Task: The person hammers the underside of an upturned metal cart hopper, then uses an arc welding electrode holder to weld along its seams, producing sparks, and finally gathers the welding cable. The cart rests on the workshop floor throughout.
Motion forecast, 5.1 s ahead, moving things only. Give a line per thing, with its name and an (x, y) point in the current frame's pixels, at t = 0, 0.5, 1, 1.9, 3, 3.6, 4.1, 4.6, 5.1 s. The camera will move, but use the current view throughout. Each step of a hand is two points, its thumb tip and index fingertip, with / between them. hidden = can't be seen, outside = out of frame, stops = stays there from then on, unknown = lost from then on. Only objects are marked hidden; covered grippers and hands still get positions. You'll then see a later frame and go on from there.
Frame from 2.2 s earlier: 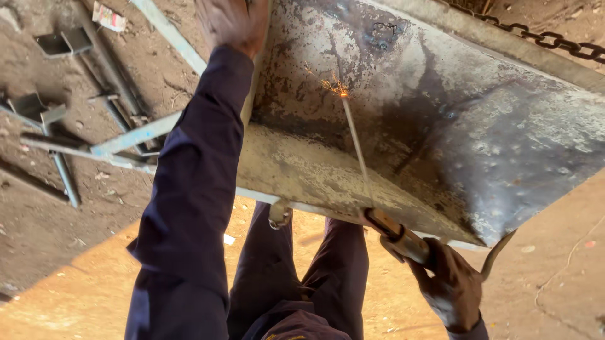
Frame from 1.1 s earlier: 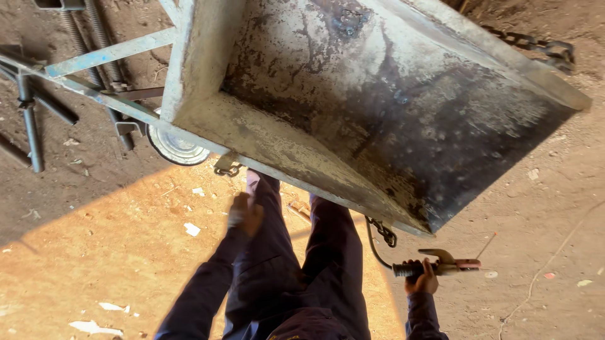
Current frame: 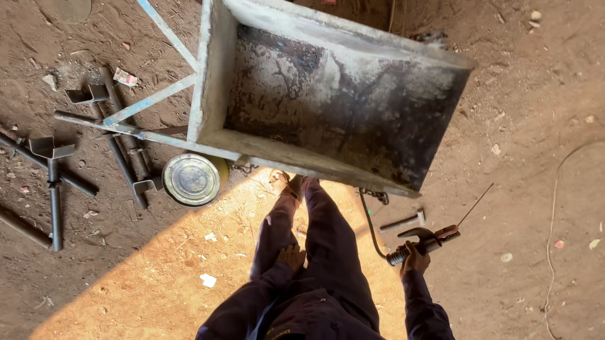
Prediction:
welding electrode holder: (423, 244) (402, 243) (414, 248) (421, 210) (348, 139) (339, 129) stops
left hand: (310, 264)/(307, 248) (279, 231)/(276, 215) (248, 216)/(237, 208) (289, 227)/(278, 218) (175, 85)/(153, 74) (182, 76)/(136, 55) (171, 77)/(135, 55) (175, 75)/(142, 55) (168, 80)/(127, 56)
right hand: (407, 238)/(412, 238) (385, 248)/(390, 245) (396, 245)/(399, 245) (411, 220)/(426, 216) (334, 152)/(351, 137) (316, 153)/(352, 131) (313, 155)/(349, 131) stops

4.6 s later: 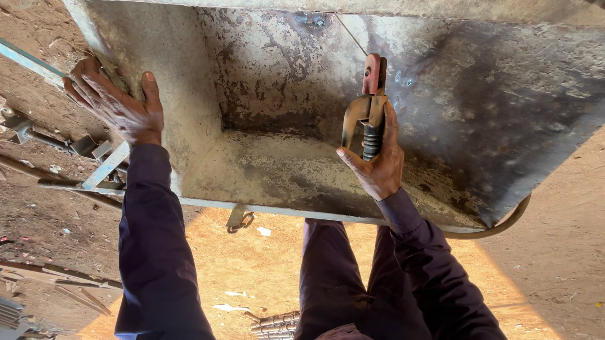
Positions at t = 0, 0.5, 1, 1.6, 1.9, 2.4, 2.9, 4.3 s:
left hand: (145, 72)/(98, 55) (146, 71)/(88, 56) (144, 70)/(97, 55) (146, 73)/(98, 57) (147, 73)/(88, 58) (146, 71)/(95, 56) (143, 72)/(98, 56) (147, 77)/(84, 59)

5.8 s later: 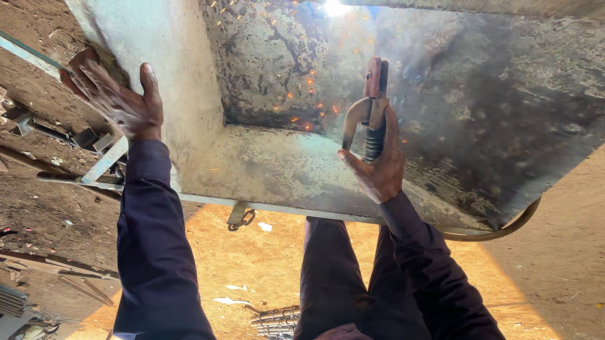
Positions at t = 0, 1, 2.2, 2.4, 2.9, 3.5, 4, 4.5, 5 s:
welding electrode holder: (373, 110) (372, 110) (375, 109) (374, 111) (371, 111) (371, 110) (376, 112) (367, 128) (379, 136)
left hand: (146, 66)/(92, 50) (141, 64)/(95, 48) (141, 65)/(97, 51) (141, 69)/(96, 53) (141, 63)/(99, 50) (143, 69)/(87, 52) (148, 63)/(102, 51) (160, 63)/(108, 47) (191, 51)/(146, 32)
right hand: (340, 151)/(392, 105) (339, 154)/(390, 109) (341, 152)/(393, 108) (341, 153)/(392, 109) (338, 154)/(389, 110) (337, 153)/(386, 108) (344, 157)/(393, 111) (356, 162)/(386, 126) (375, 166)/(385, 149)

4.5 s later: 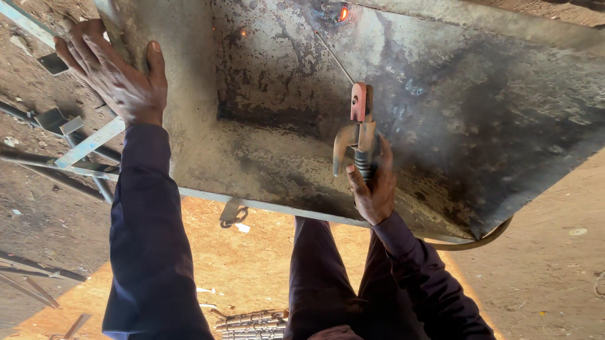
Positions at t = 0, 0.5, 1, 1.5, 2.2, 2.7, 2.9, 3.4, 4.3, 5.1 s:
welding electrode holder: (361, 135) (370, 144) (371, 161) (456, 243) (492, 205) (520, 173) (522, 165) (527, 143) (541, 130) (549, 113)
left hand: (153, 47)/(97, 22) (189, 38)/(143, 12) (217, 27)/(174, 8) (227, 28)/outside (313, 201)/(298, 193) (331, 196)/(316, 188) (333, 197)/(321, 190) (327, 205)/(318, 198) (353, 207)/(344, 201) (365, 200)/(353, 195)
right hand: (350, 167)/(379, 134) (366, 173)/(375, 157) (370, 193)/(386, 174) (456, 261)/(470, 259) (471, 218)/(488, 215) (509, 196)/(535, 178) (512, 192)/(546, 171) (520, 168)/(554, 144) (537, 157)/(570, 132) (550, 136)/(580, 114)

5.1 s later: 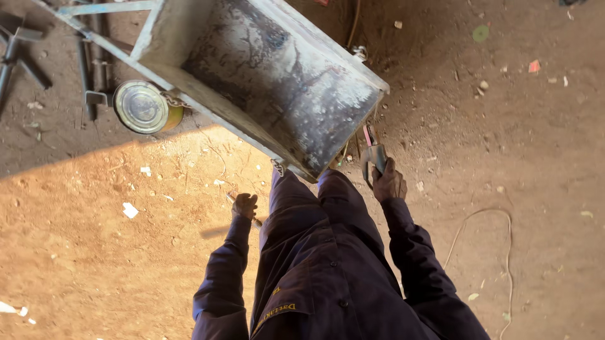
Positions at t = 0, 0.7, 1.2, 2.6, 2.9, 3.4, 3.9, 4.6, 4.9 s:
welding electrode holder: (374, 155) (391, 142) (389, 151) (394, 152) (390, 153) (385, 151) (378, 156) stops
left hand: (260, 188)/(252, 187) (273, 195)/(264, 197) (275, 200)/(267, 199) (272, 200)/(265, 200) (270, 201)/(263, 201) (265, 202)/(259, 202) stops
right hand: (374, 168)/(387, 160) (390, 156)/(402, 145) (388, 165)/(400, 152) (393, 168)/(405, 156) (390, 170)/(404, 156) (383, 167)/(399, 155) (378, 171)/(389, 158) stops

